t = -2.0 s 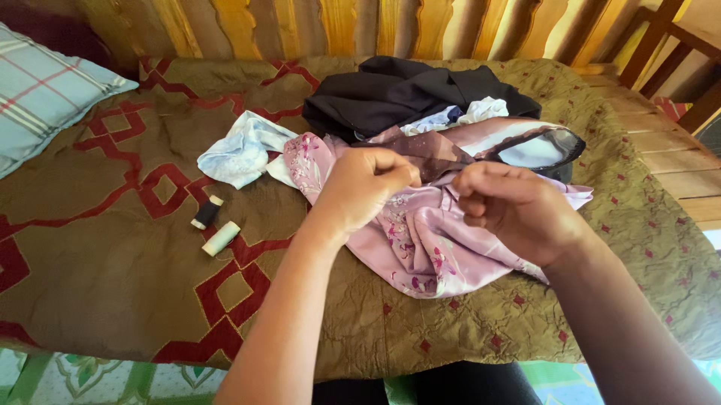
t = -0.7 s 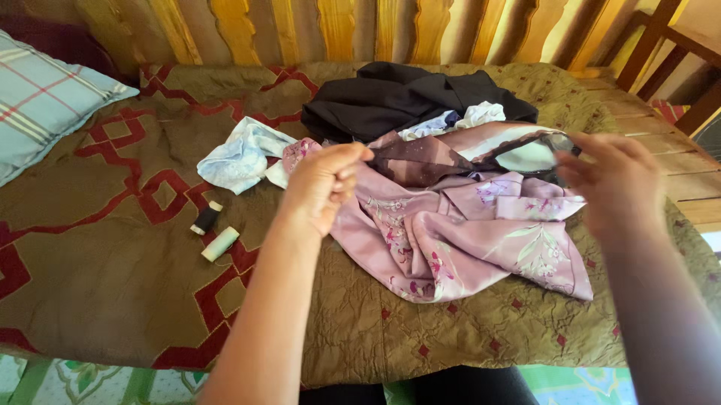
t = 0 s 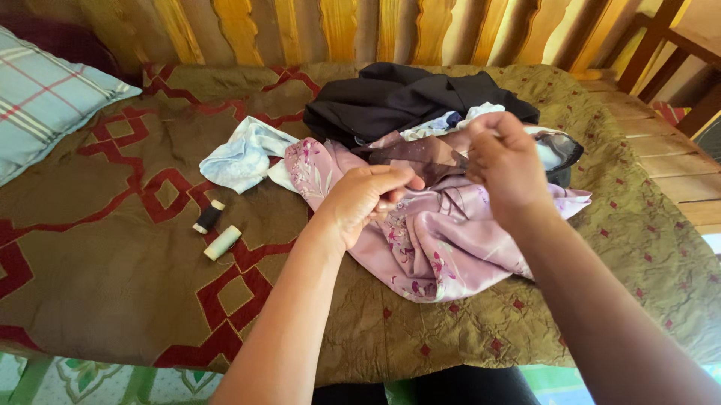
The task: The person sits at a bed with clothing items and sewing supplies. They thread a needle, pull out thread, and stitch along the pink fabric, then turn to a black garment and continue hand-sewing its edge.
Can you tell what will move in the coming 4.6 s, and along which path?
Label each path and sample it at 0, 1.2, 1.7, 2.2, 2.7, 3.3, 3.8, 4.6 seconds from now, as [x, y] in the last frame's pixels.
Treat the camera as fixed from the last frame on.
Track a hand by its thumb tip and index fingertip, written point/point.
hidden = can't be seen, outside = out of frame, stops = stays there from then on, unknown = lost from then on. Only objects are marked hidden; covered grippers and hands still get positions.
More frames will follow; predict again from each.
needle with black thread: [448, 158] [451, 175] [452, 188] [484, 196] [433, 191] [460, 174] [475, 173] [440, 159]
left hand: [407, 171]/[418, 187] [336, 172]/[344, 156] [279, 178]/[279, 156] [348, 175]/[358, 157] [422, 189]/[427, 146] [440, 182]/[448, 204] [378, 165]/[389, 177] [433, 173]/[437, 191]
right hand: [475, 127]/[476, 132] [539, 169]/[538, 175] [618, 171]/[619, 176] [640, 183]/[641, 194] [443, 202]/[435, 186] [480, 154]/[477, 157] [605, 166]/[608, 174] [442, 150]/[441, 155]

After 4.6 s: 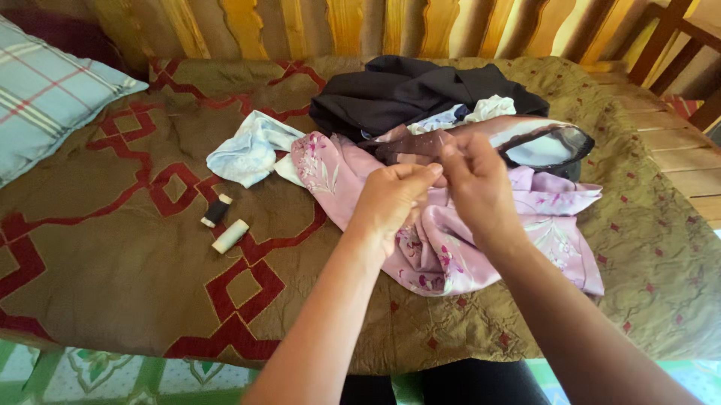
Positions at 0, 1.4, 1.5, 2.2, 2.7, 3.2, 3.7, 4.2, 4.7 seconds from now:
needle with black thread: [442, 155] [453, 206] [447, 211] [473, 188] [398, 190] [449, 164] [470, 184] [468, 194] [449, 199]
left hand: [434, 169]/[439, 187] [368, 216]/[369, 215] [358, 211]/[360, 210] [397, 201]/[399, 199] [352, 161]/[347, 162] [401, 211]/[399, 209] [409, 214]/[396, 210] [417, 216]/[398, 213] [390, 203]/[377, 203]
right hand: [443, 147]/[442, 152] [526, 161]/[531, 165] [517, 167]/[524, 170] [529, 162]/[536, 167] [447, 210]/[449, 209] [492, 119]/[496, 123] [530, 148]/[534, 153] [517, 167]/[524, 172] [501, 177]/[508, 181]

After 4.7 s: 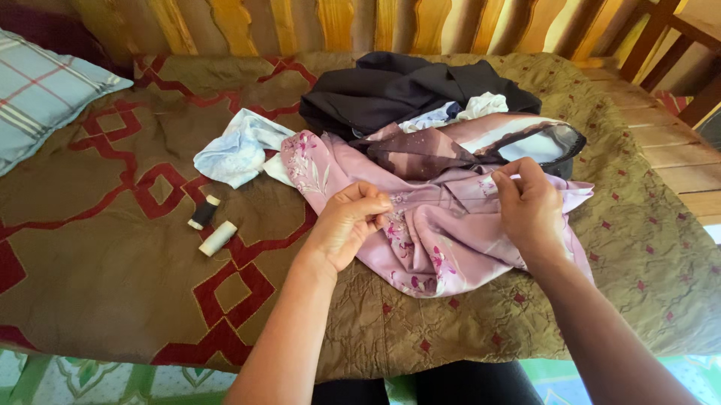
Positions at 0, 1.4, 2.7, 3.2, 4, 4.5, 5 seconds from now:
needle with black thread: [445, 198] [459, 198] [433, 179] [442, 183] [457, 196] stops
left hand: [385, 203]/[372, 203] [379, 229]/[384, 228] [381, 194]/[372, 191] [379, 194]/[375, 188] [392, 211]/[379, 208] [386, 203]/[373, 204] [367, 203]/[357, 204]
right hand: [498, 176]/[504, 179] [526, 152]/[532, 155] [503, 154]/[495, 166] [513, 165]/[506, 175] [523, 172]/[522, 182] [520, 174]/[521, 185] [543, 169]/[548, 178]

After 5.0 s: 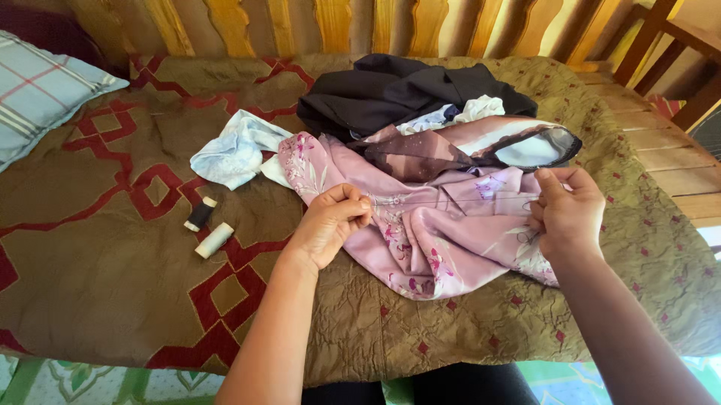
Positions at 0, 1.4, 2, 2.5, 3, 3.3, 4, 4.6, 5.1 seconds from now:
needle with black thread: [456, 199] [491, 200] [461, 167] [591, 221] [582, 230] hidden hidden hidden hidden
black garment: [400, 92] [400, 92] [394, 94] [399, 91] [399, 104] [396, 105] [402, 110] [386, 127] [367, 129]
left hand: [364, 203]/[355, 204] [262, 176]/[259, 179] [380, 142]/[372, 129] [383, 165]/[372, 154] [398, 186]/[386, 165] [397, 196]/[388, 166] [399, 129]/[409, 118] [328, 149]/[344, 146] [286, 135]/[308, 132]
right hand: [540, 170]/[544, 179] [690, 137]/[672, 146] [477, 164]/[470, 167] [599, 222]/[604, 219] [587, 231]/[589, 229] [572, 221]/[584, 214] [412, 172]/[435, 101] [445, 23]/[439, 25] [452, 143]/[455, 115]

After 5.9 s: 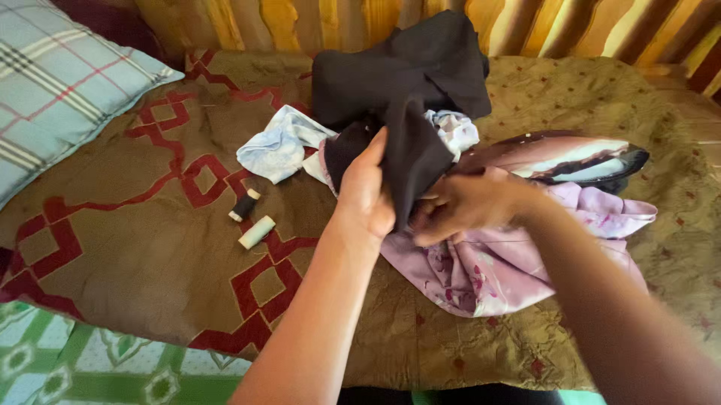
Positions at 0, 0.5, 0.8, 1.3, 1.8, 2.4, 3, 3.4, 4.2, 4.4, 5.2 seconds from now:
black garment: [403, 107] [406, 112] [417, 117] [408, 120] [407, 124] [403, 128] [408, 134] [401, 128] [395, 133] [394, 131] [403, 156]
left hand: [383, 126]/[414, 125] [288, 49]/[300, 32] [383, 136]/[344, 117] [449, 172]/[446, 151] [449, 172]/[461, 171] [383, 152]/[395, 134] [461, 189]/[433, 182] [401, 161]/[390, 164] [436, 184]/[438, 164] [490, 196]/[483, 167] [342, 101]/[334, 72]
right hand: [422, 244]/[417, 229] [482, 122]/[469, 125] [508, 99]/[480, 109] [541, 109]/[480, 125] [458, 195]/[460, 178] [500, 185]/[479, 184] [499, 164]/[479, 142] [500, 176]/[487, 183] [483, 233]/[483, 149] [495, 206]/[485, 168] [527, 176]/[504, 168]

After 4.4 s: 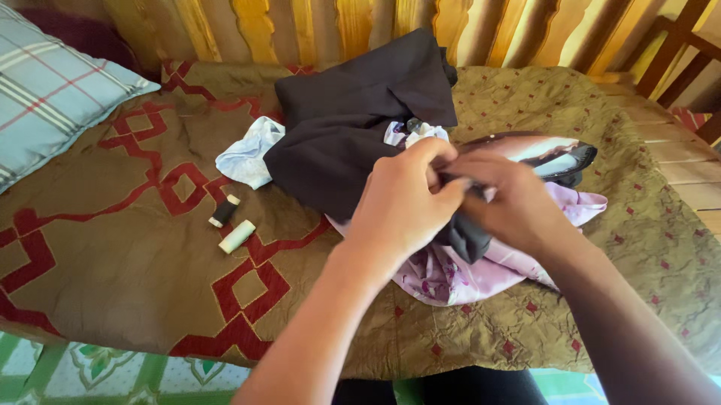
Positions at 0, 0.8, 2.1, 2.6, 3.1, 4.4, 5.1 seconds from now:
black garment: [360, 129] [373, 155] [388, 154] [363, 145] [358, 147] [373, 151] [369, 153]
left hand: [450, 185]/[443, 158] [312, 105]/[302, 78] [441, 110]/[434, 110] [436, 111]/[420, 118] [436, 140]/[437, 140] [469, 232]/[453, 188] [436, 235]/[421, 181]
right hand: [458, 196]/[448, 161] [489, 168]/[468, 162] [488, 160]/[461, 141] [557, 103]/[460, 108] [526, 134]/[445, 132] [490, 141]/[475, 145] [497, 144]/[481, 150]

